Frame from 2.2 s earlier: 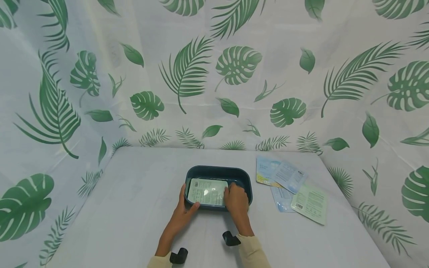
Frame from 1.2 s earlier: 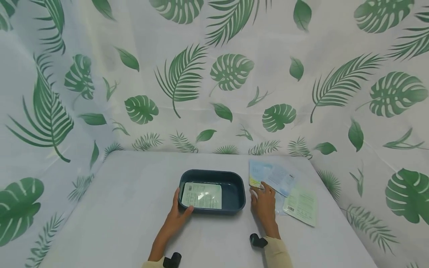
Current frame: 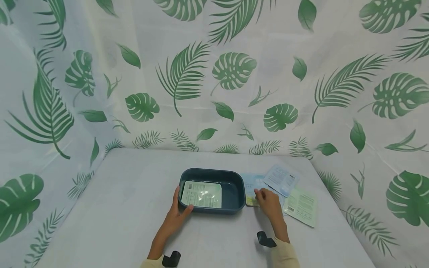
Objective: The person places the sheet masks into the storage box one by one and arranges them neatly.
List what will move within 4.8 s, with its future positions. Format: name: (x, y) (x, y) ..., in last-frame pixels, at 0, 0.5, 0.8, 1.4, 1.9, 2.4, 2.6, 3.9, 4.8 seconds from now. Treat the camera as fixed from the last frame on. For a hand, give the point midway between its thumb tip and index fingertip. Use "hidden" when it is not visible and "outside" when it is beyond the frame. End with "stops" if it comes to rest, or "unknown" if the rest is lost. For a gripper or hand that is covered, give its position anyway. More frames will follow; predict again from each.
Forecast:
blue and yellow sheet mask packet: (257, 188) (257, 188) (257, 189) (264, 200) (268, 186) (228, 186) (218, 190) (204, 194) (202, 194)
right hand: (263, 194) (267, 193) (270, 194) (279, 196) (281, 182) (243, 177) (232, 179) (228, 194) (226, 194)

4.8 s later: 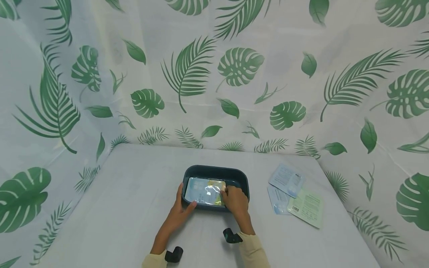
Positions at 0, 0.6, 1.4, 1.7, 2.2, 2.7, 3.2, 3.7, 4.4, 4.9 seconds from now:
green floral sheet mask packet: (306, 207) (306, 207) (306, 207) (306, 204) (307, 204) (312, 208) (321, 206) (311, 208) (314, 199) (267, 190)
right hand: (230, 192) (232, 190) (298, 197) (320, 212) (324, 214) (333, 219) (343, 210) (331, 215) (333, 202) (288, 170)

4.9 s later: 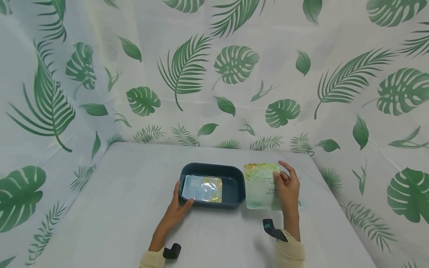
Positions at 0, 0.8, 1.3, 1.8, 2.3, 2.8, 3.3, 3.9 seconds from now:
green floral sheet mask packet: (263, 186) (206, 184) (198, 186) (197, 188) (194, 189) (192, 189) (195, 188) (189, 188)
right hand: (284, 166) (210, 162) (198, 167) (204, 169) (227, 185) (223, 191) (228, 187) (305, 197)

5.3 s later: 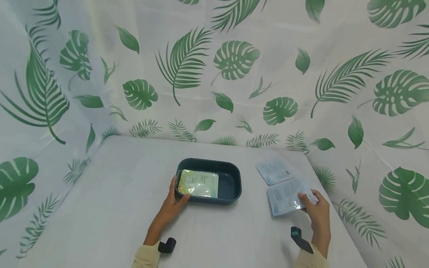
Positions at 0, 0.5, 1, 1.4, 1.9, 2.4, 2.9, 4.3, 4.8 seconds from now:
light blue sheet mask packet with printed text: (291, 197) (257, 180) (217, 177) (207, 181) (203, 185) (201, 185) stops
right hand: (307, 190) (274, 172) (234, 171) (227, 175) (226, 182) (224, 188) (221, 187) (280, 174) (285, 173)

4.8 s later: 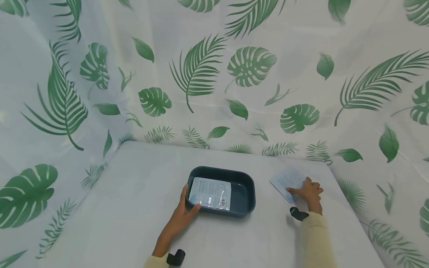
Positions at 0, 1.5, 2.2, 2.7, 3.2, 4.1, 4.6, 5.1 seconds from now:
light blue sheet mask packet with pink flowers: (290, 184) (289, 197) (302, 210) (283, 210) (283, 232) (258, 195) (215, 189) (213, 194)
right hand: (304, 184) (305, 193) (313, 194) (307, 206) (301, 211) (280, 187) (242, 179) (240, 191)

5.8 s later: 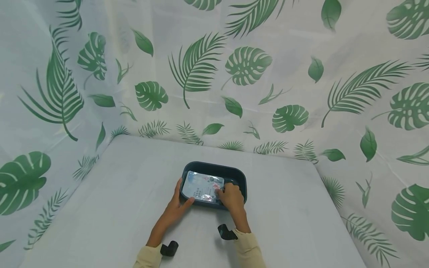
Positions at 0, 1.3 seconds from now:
dark teal storage box: (214, 185) (220, 176)
light blue sheet mask packet with pink flowers: (203, 188) (209, 177)
left hand: (194, 187) (202, 179)
right hand: (227, 192) (256, 189)

